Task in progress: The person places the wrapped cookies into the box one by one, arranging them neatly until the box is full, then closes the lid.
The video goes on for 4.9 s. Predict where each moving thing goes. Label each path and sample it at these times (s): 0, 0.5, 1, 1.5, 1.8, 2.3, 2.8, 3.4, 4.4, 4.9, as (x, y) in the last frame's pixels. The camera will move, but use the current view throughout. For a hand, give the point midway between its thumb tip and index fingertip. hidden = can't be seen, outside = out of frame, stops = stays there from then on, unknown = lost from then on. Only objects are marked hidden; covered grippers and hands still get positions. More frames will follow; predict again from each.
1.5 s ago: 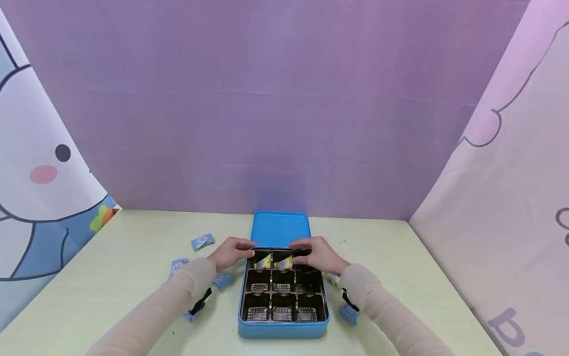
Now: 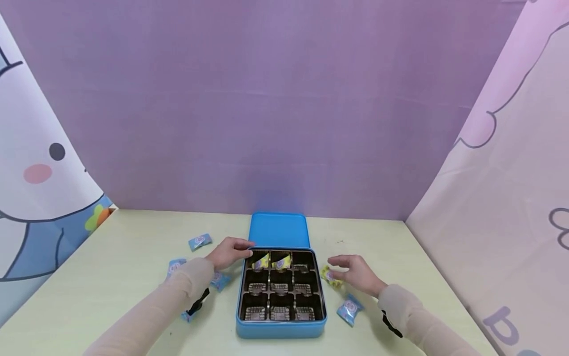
yellow wrapped cookie: (333, 277) (331, 277) (332, 276) (332, 276) (332, 276) (333, 276) (333, 277) (332, 276) (333, 266) (334, 259)
right hand: (326, 268) (326, 274) (326, 275) (326, 277) (326, 275) (328, 276) (328, 280) (328, 279) (331, 269) (330, 262)

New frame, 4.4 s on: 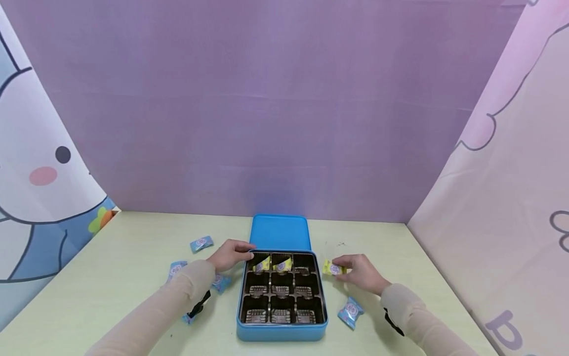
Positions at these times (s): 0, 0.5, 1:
yellow wrapped cookie: (334, 269) (335, 261) (333, 257)
right hand: (332, 271) (331, 264) (328, 259)

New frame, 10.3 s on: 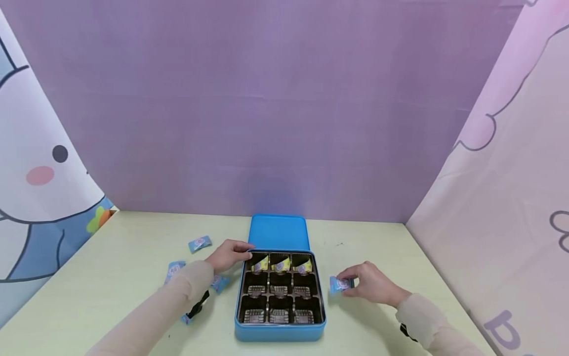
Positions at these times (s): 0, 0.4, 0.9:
blue wrapped cookie: (341, 285) (337, 269) (315, 264)
right hand: (338, 289) (333, 273) (310, 267)

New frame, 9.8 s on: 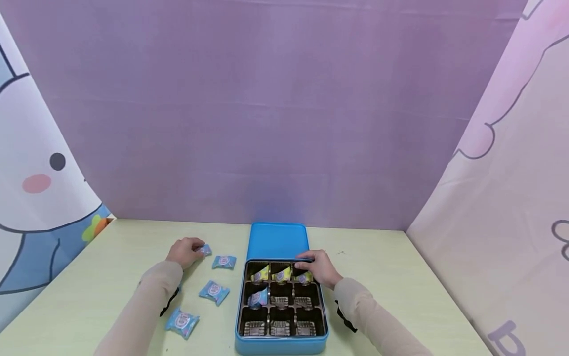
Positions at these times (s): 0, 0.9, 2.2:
blue wrapped cookie: (204, 250) (208, 245) (228, 250)
left hand: (201, 249) (207, 245) (227, 250)

